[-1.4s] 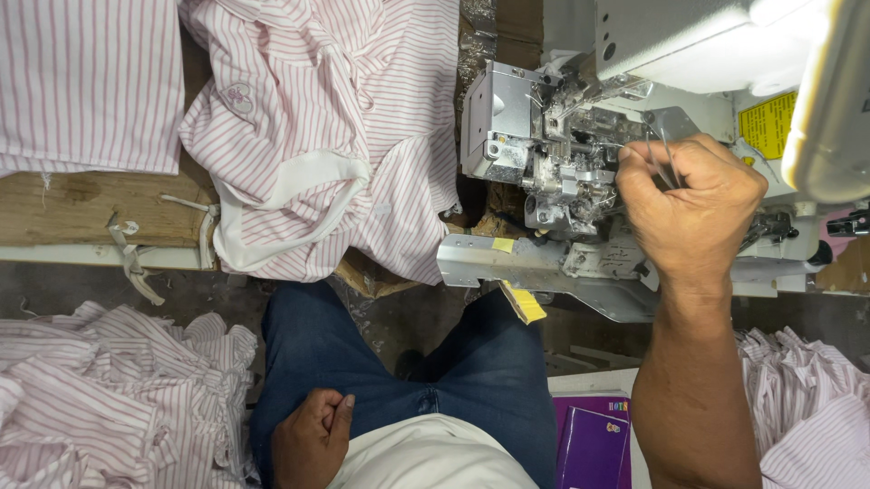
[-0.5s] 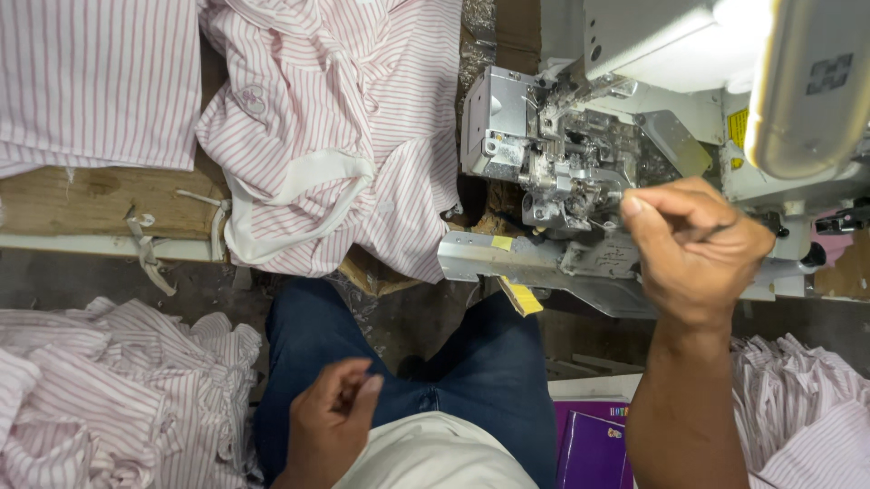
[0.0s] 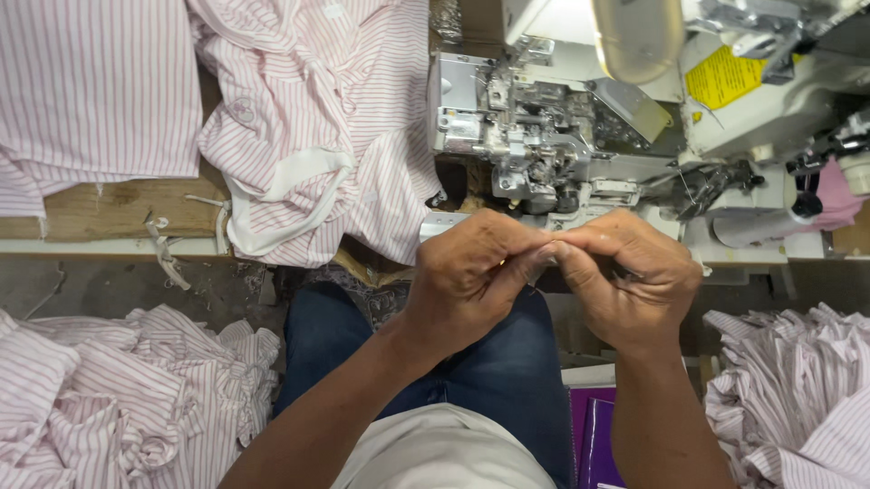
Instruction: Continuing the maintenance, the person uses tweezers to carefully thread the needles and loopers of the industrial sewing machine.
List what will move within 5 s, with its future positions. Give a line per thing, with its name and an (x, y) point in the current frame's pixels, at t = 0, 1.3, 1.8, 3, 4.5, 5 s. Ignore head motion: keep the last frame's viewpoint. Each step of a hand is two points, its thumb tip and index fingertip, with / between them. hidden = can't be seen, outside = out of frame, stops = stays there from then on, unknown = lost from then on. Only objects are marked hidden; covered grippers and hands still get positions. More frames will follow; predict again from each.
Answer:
metal tweezers: hidden (603, 100) (591, 103) (598, 132) stops
left hand: (547, 252)/(550, 241) (370, 359)/(355, 382) (362, 364)/(346, 390) (364, 360)/(350, 385) stops
right hand: (553, 242)/(554, 236) (609, 100)/(602, 109) (594, 102)/(604, 111) (593, 123)/(580, 117) (598, 125)/(582, 122) (601, 130)/(582, 112)

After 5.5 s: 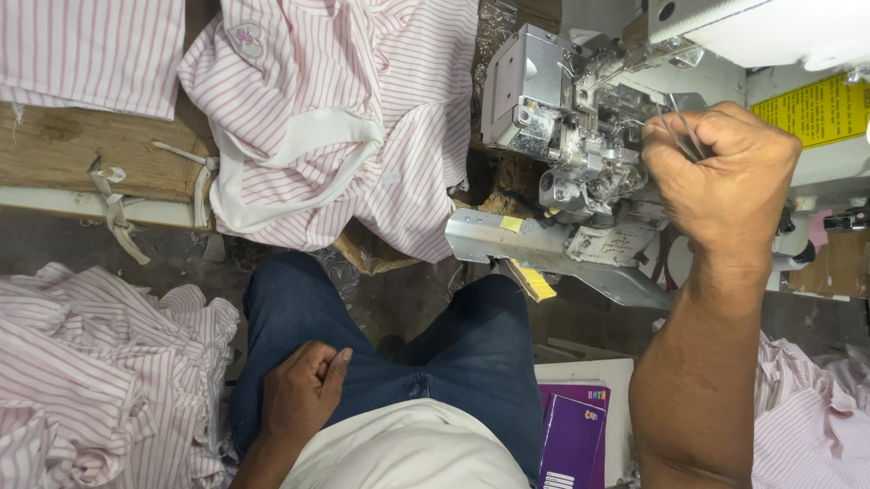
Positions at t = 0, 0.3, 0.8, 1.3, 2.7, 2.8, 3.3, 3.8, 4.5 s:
metal tweezers: (684, 136) (685, 136) (686, 131) (658, 138) (664, 147) (662, 144) (669, 145) (643, 249) (709, 209)
left hand: (346, 354)/(330, 377) (347, 354)/(331, 374) (347, 354)/(330, 376) (346, 355)/(330, 377) (345, 354)/(329, 377) (344, 355)/(328, 377) (343, 356)/(327, 380) (493, 335)/(489, 300) (581, 155)/(587, 190)
right hand: (658, 126)/(655, 141) (660, 129)/(651, 133) (658, 125)/(665, 161) (668, 138)/(652, 121) (661, 160)/(678, 155) (665, 150)/(675, 147) (683, 144)/(692, 163) (652, 257)/(653, 253) (700, 208)/(716, 191)

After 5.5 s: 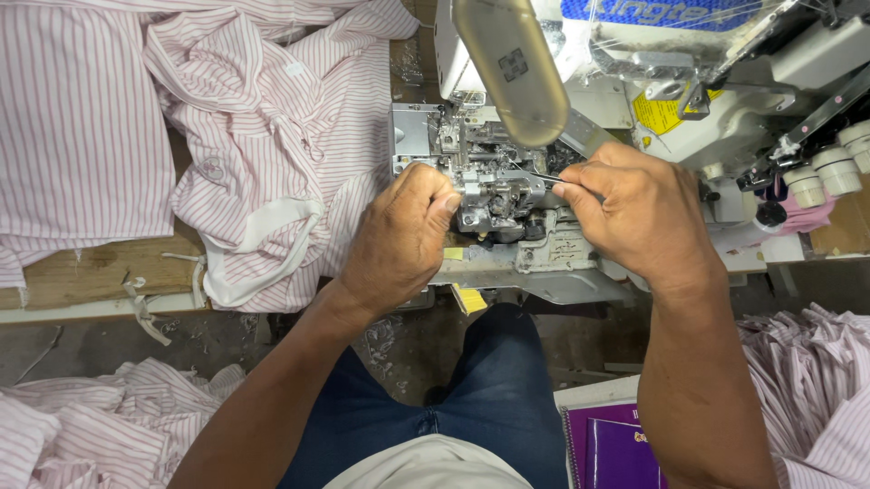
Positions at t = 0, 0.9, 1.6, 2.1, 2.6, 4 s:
metal tweezers: (560, 182) hidden (607, 258) (588, 305) (614, 261) (576, 215)
white sewing thread: (469, 186) hidden (428, 223) (370, 284) (374, 292) (405, 299)
left hand: (451, 195)/(443, 208) (426, 192)/(431, 210) (383, 248)/(396, 273) (262, 401)/(260, 418) (280, 412)/(294, 417) (363, 384)/(367, 396)
right hand: (560, 185)/(560, 179) (542, 181)/(546, 225) (584, 254)/(591, 242) (575, 307)/(583, 285) (583, 230)/(610, 211) (578, 226)/(589, 211)

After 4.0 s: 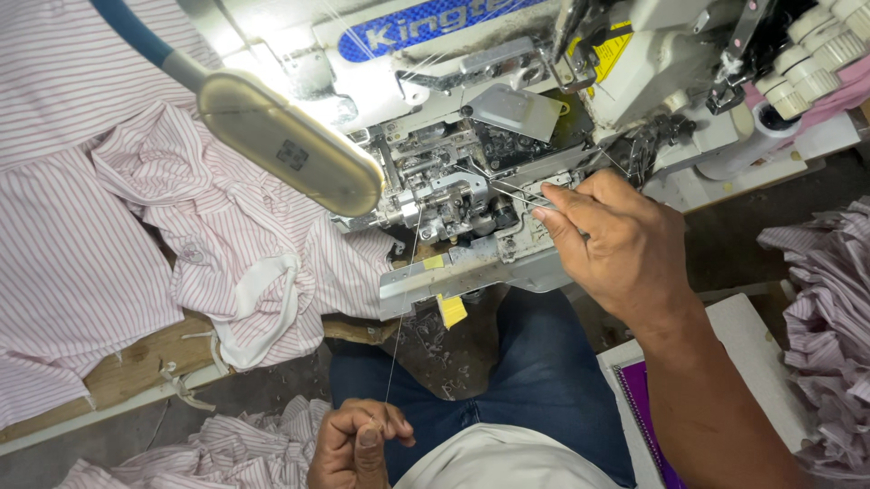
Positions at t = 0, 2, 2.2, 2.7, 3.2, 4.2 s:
metal tweezers: (533, 198) (450, 178) (439, 179) (436, 173) (441, 168) (429, 176)
white sewing thread: (401, 319) (274, 356) stops
right hand: (539, 209)/(546, 190) (460, 188)/(463, 171) (450, 181)/(456, 174) (446, 172)/(456, 175) (445, 165)/(460, 170) (433, 175)/(451, 181)

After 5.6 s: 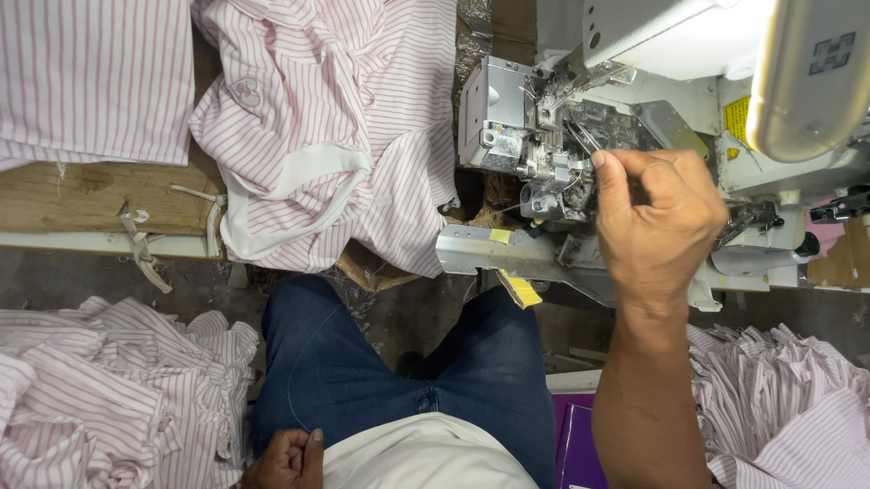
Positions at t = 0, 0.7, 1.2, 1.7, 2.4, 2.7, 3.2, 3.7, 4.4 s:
metal tweezers: (591, 145) (595, 158) (594, 148) (593, 147) (589, 146) (589, 145) (637, 152) (614, 132) (610, 118)
right hand: (603, 149)/(614, 159) (610, 158)/(616, 169) (602, 152)/(615, 163) (602, 152)/(615, 162) (601, 148)/(614, 168) (599, 147)/(608, 165) (631, 157)/(639, 148) (617, 135)/(620, 135) (627, 126)/(637, 140)

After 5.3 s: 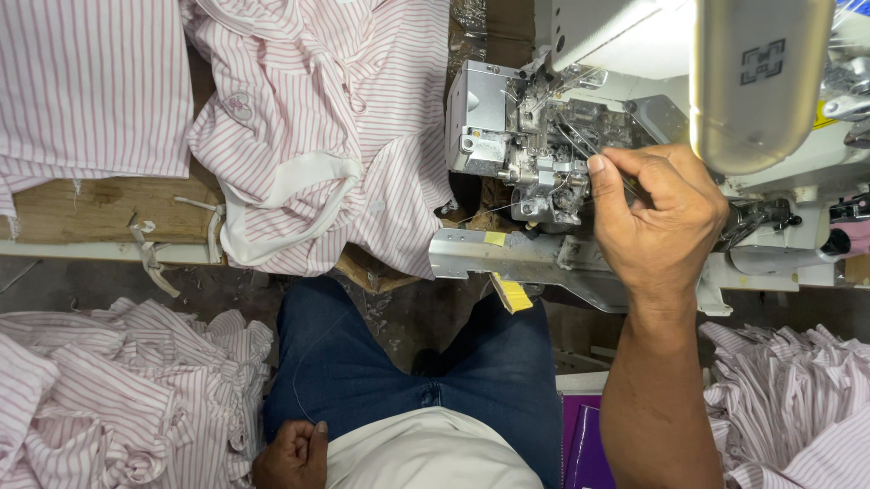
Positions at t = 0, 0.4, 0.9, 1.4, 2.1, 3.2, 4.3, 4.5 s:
metal tweezers: (587, 149) (591, 153) (589, 153) (582, 143) (573, 153) (587, 119) (587, 113) (613, 120)
right hand: (597, 155)/(605, 156) (599, 151)/(607, 155) (596, 149)/(607, 153) (585, 146)/(601, 156) (571, 154)/(586, 166) (604, 120)/(622, 133) (597, 125)/(642, 131) (624, 144)/(655, 159)

